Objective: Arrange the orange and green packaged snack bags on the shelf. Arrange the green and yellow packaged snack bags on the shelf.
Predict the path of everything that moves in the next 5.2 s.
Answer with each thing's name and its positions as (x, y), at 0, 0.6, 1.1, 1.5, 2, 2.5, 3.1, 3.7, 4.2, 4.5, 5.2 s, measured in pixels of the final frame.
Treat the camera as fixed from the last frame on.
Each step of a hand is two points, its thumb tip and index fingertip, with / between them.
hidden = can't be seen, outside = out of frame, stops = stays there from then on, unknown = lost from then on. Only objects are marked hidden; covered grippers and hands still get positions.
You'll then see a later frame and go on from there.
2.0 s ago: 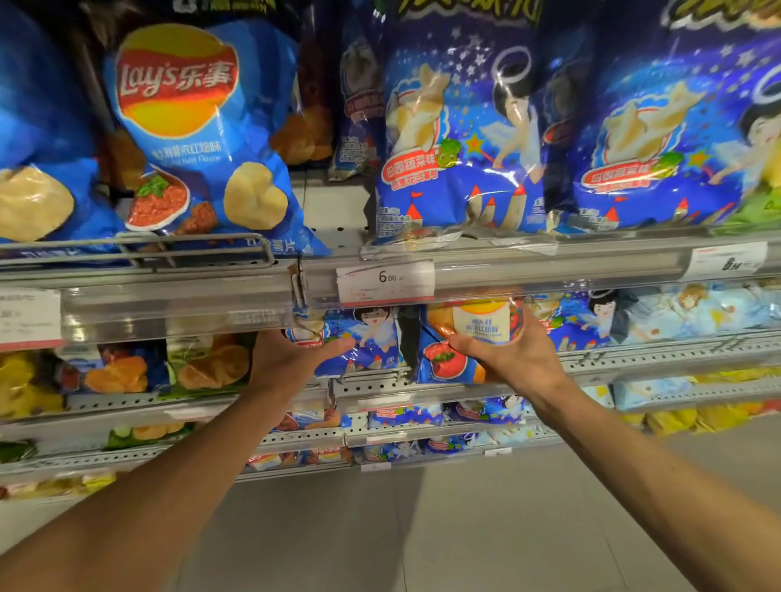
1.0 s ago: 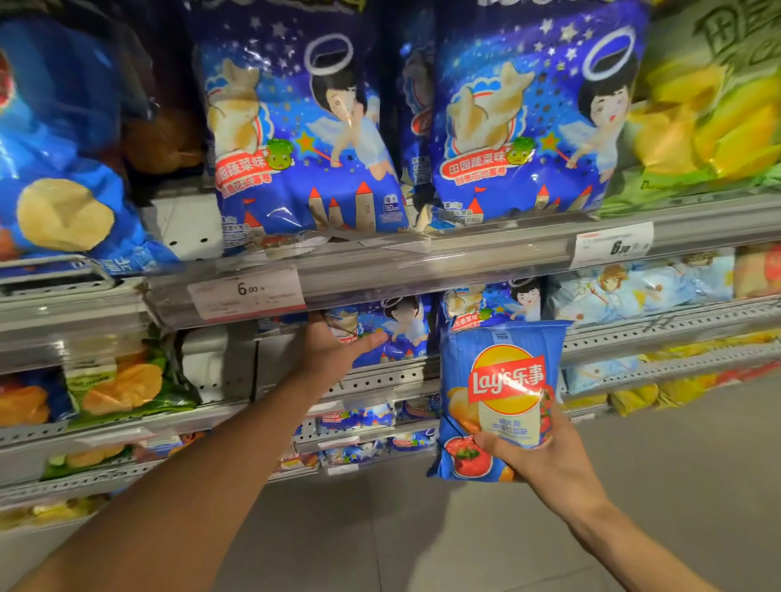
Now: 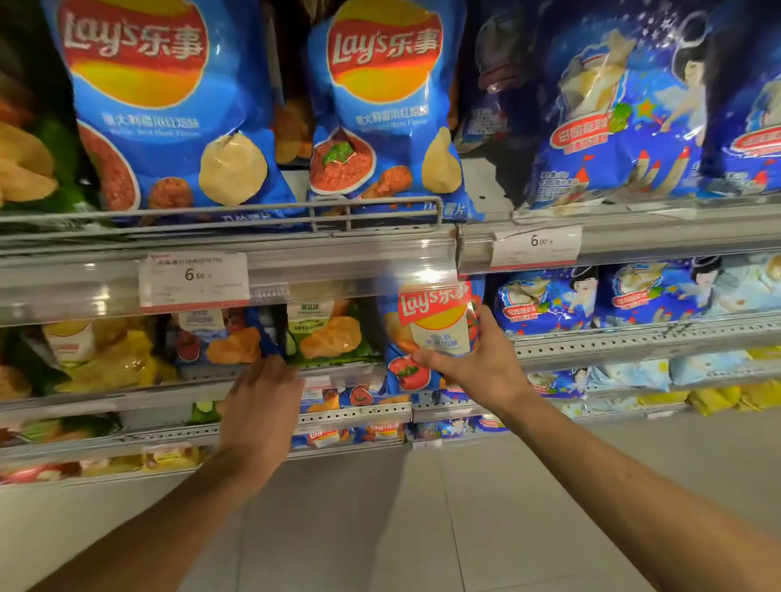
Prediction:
blue Lay's tomato chip bag: (430, 330) (411, 319) (415, 318) (422, 318) stops
green Lay's cucumber chip bag: (327, 331) (327, 331) (327, 331) (327, 331) (327, 331) (317, 332) (320, 350) (426, 422) (395, 433) (374, 427) (255, 398)
blue Lay's chip bag with orange chips: (217, 338) (217, 338) (217, 338) (217, 338) (217, 338) (223, 336) (212, 344) (298, 330) (311, 324) (327, 318) (317, 327)
left hand: (273, 427)/(283, 406) (286, 408)/(287, 401) (298, 390)/(291, 389) (267, 407)/(268, 392) (206, 337)/(184, 324) (231, 325)/(208, 322) (212, 329)/(196, 332) (303, 325)/(267, 305) (316, 328)/(287, 305) (327, 343)/(313, 312) (128, 406)/(139, 391)
right hand: (415, 357)/(447, 316) (397, 319)/(424, 311) (407, 336)/(443, 314) (399, 364)/(420, 349) (284, 348)/(340, 309) (288, 334)/(328, 313) (296, 351)/(334, 327) (394, 471)/(428, 431) (365, 481)/(403, 442) (338, 478)/(375, 439) (207, 447)/(259, 404)

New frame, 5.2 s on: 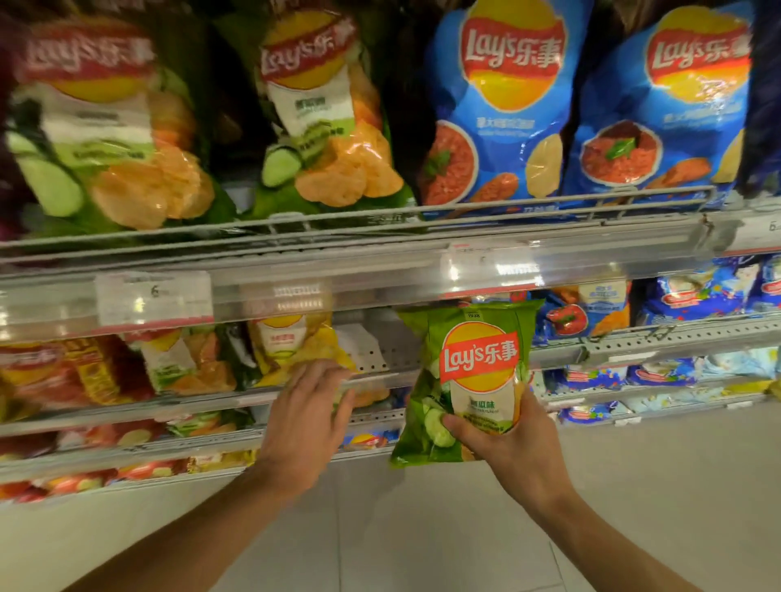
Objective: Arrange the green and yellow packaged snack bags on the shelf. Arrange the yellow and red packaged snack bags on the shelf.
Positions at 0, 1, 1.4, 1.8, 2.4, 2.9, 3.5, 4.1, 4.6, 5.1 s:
green Lay's cucumber chip bag: (470, 381) (391, 331) (395, 332) stops
yellow Lay's chip bag: (297, 345) (297, 345) (297, 345) (297, 345) (292, 346) (273, 348) (332, 372) (431, 401) (349, 414) (183, 400)
green Lay's cucumber chip bag: (185, 360) (185, 360) (185, 360) (185, 360) (187, 358) (169, 362) (215, 355) (319, 336) (304, 329) (316, 341)
left hand: (347, 391)/(346, 378) (263, 412)/(265, 391) (279, 408)/(273, 382) (214, 426)/(215, 396) (200, 371)/(169, 335) (171, 354)/(166, 341) (225, 343)/(194, 337) (326, 333)/(297, 323) (311, 345)/(291, 334) (36, 433)/(46, 424)
right hand: (443, 425)/(475, 386) (379, 325)/(407, 305) (383, 338)/(417, 311) (390, 345)/(429, 322) (264, 356)/(321, 313) (249, 344)/(296, 319) (302, 391)/(360, 358) (399, 437)/(454, 400) (323, 460)/(371, 418) (165, 436)/(215, 397)

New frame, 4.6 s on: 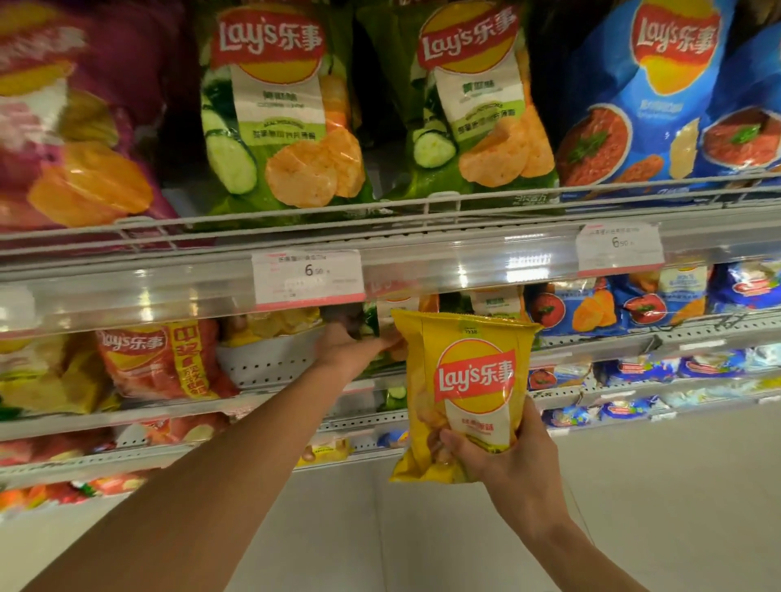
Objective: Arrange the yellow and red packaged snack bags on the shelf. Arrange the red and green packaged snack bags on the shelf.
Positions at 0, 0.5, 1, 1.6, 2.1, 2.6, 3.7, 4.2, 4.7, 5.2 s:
yellow Lay's chip bag: (466, 395) (309, 382) (269, 346) (279, 343) (266, 349) stops
green Lay's cucumber chip bag: (393, 317) (413, 328) stops
red Lay's barbecue chip bag: (159, 361) (159, 361) (159, 361) (159, 361) (159, 361) (158, 361) (128, 378) (273, 406) (218, 421) (42, 432)
yellow Lay's chip bag: (49, 375) (49, 375) (49, 375) (49, 375) (49, 375) (62, 374) (38, 372) (139, 356) (176, 347) (167, 356)
left hand: (399, 333)/(371, 324) (148, 419)/(153, 410) (130, 446)/(128, 417) (142, 460)/(133, 419) (28, 444)/(16, 416) (50, 367)/(47, 343) (46, 372)/(41, 352) (164, 353)/(130, 340) (208, 362)/(178, 334) (26, 418)/(37, 391)
right hand: (440, 441)/(481, 400) (284, 419)/(331, 380) (256, 350)/(305, 319) (260, 372)/(316, 337) (196, 398)/(228, 370) (120, 361)/(210, 309) (91, 387)/(196, 349) (232, 434)/(319, 416) (186, 460)/(275, 423) (18, 472)/(139, 422)

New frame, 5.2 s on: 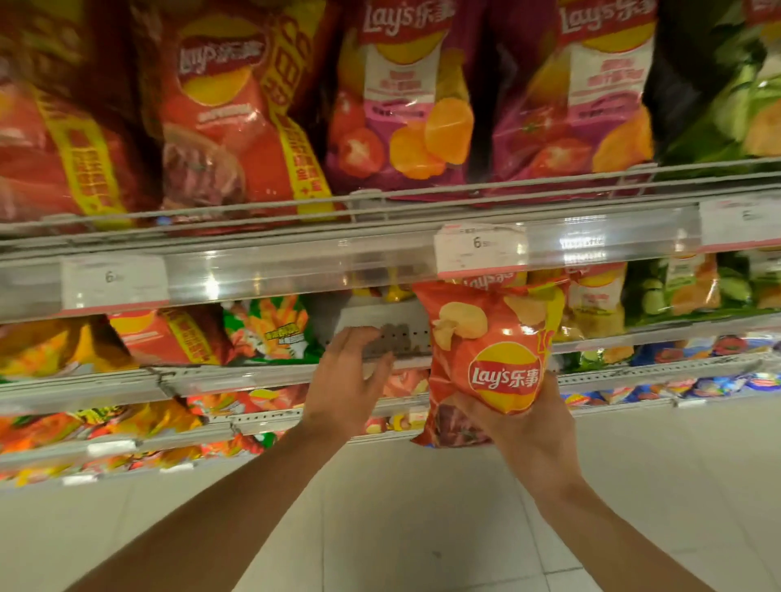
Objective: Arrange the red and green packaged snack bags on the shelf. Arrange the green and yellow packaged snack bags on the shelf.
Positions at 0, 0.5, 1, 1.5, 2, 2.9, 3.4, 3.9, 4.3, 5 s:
red Lay's barbecue chip bag: (488, 359) (368, 314) (364, 316) (367, 318) (347, 324) stops
green Ya! Tudou potato stick bag: (271, 330) (271, 330) (271, 330) (271, 330) (271, 330) (259, 331) (267, 339) (378, 372) (383, 379) (221, 395)
red Lay's barbecue chip bag: (168, 337) (168, 337) (168, 337) (168, 337) (168, 337) (164, 334) (154, 337) (245, 328) (272, 326) (192, 339)
left hand: (391, 356)/(381, 335) (246, 404)/(248, 359) (258, 432)/(245, 379) (266, 412)/(250, 360) (165, 376)/(147, 353) (168, 334)/(160, 333) (155, 337)/(152, 320) (261, 329)/(233, 305) (288, 331)/(261, 308) (137, 382)/(139, 370)
right hand: (447, 395)/(507, 360) (339, 309)/(408, 293) (336, 314)/(402, 290) (340, 330)/(401, 303) (297, 372)/(323, 344) (233, 325)/(291, 305) (236, 352)/(297, 324) (335, 429)/(379, 405) (341, 447)/(386, 415) (192, 463)/(234, 411)

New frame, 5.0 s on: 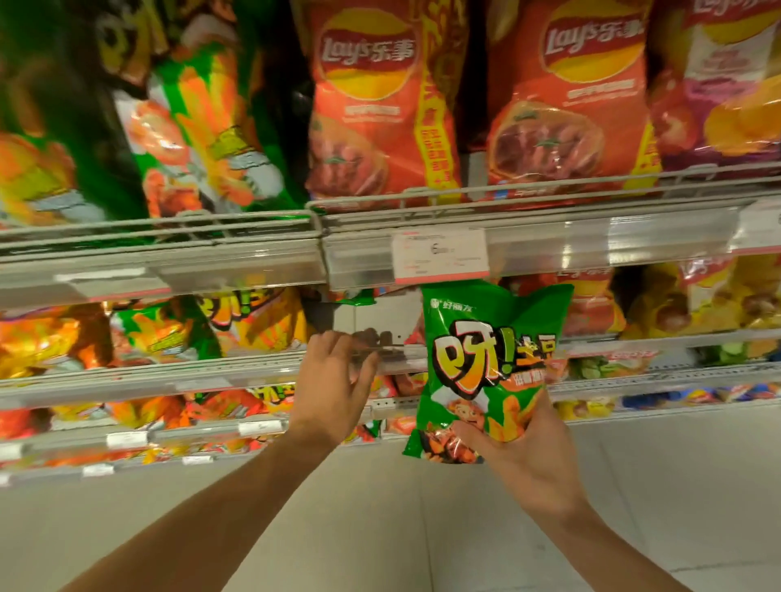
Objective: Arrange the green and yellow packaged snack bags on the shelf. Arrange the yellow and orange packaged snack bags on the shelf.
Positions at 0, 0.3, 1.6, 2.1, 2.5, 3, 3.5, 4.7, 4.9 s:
green Ya! Tudou potato stick bag: (486, 369) (383, 354) (349, 310) (360, 315) stops
yellow Ya! Tudou potato stick bag: (254, 320) (254, 320) (254, 320) (254, 320) (254, 320) (234, 321) (225, 329) (276, 427) (219, 427)
green Ya! Tudou potato stick bag: (161, 331) (161, 331) (161, 331) (161, 331) (161, 331) (176, 333) (156, 333) (275, 318) (280, 325)
left hand: (373, 357)/(365, 347) (232, 378)/(217, 363) (238, 393)/(221, 371) (206, 394)/(186, 365) (140, 348)/(105, 329) (166, 335)/(152, 329) (144, 331)/(137, 322) (269, 335)/(248, 319) (206, 353)/(195, 325)
right hand: (453, 433)/(489, 385) (352, 398)/(398, 353) (328, 321)/(382, 299) (352, 358)/(377, 337) (228, 361)/(273, 318) (203, 330)/(275, 293) (203, 324)/(272, 303) (236, 500)/(296, 432) (185, 488)/(254, 425)

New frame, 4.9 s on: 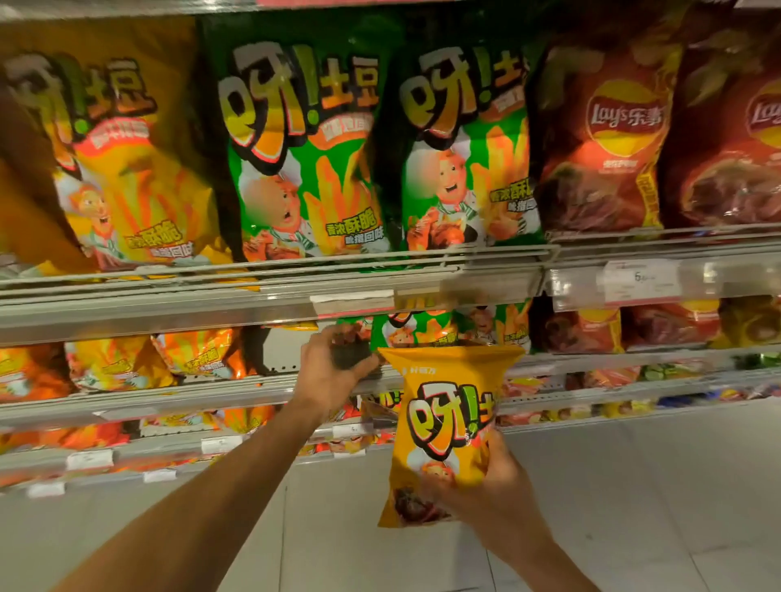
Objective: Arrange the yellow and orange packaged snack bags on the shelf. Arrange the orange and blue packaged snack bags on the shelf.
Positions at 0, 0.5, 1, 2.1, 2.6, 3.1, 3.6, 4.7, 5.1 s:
yellow Ya! Tudou potato stick bag: (442, 431) (283, 395) (282, 343) (264, 349) stops
orange Ya! Tudou potato stick bag: (199, 353) (199, 353) (199, 353) (199, 353) (195, 352) (177, 346) (211, 386) (142, 449) (18, 413)
yellow Ya! Tudou potato stick bag: (118, 364) (118, 364) (118, 364) (118, 364) (125, 361) (115, 360) (124, 361) (190, 350) (190, 350)
left hand: (376, 363)/(355, 336) (195, 412)/(180, 368) (200, 428)/(182, 374) (142, 433)/(137, 393) (114, 366)/(86, 339) (103, 372)/(70, 366) (112, 362)/(88, 347) (117, 426)/(107, 381) outside
right hand: (417, 486)/(447, 428) (259, 424)/(311, 397) (263, 333)/(314, 315) (271, 390)/(294, 372) (149, 349)/(235, 323) (129, 338)/(209, 333) (147, 414)/(243, 379) (59, 533)/(175, 440) outside/(61, 390)

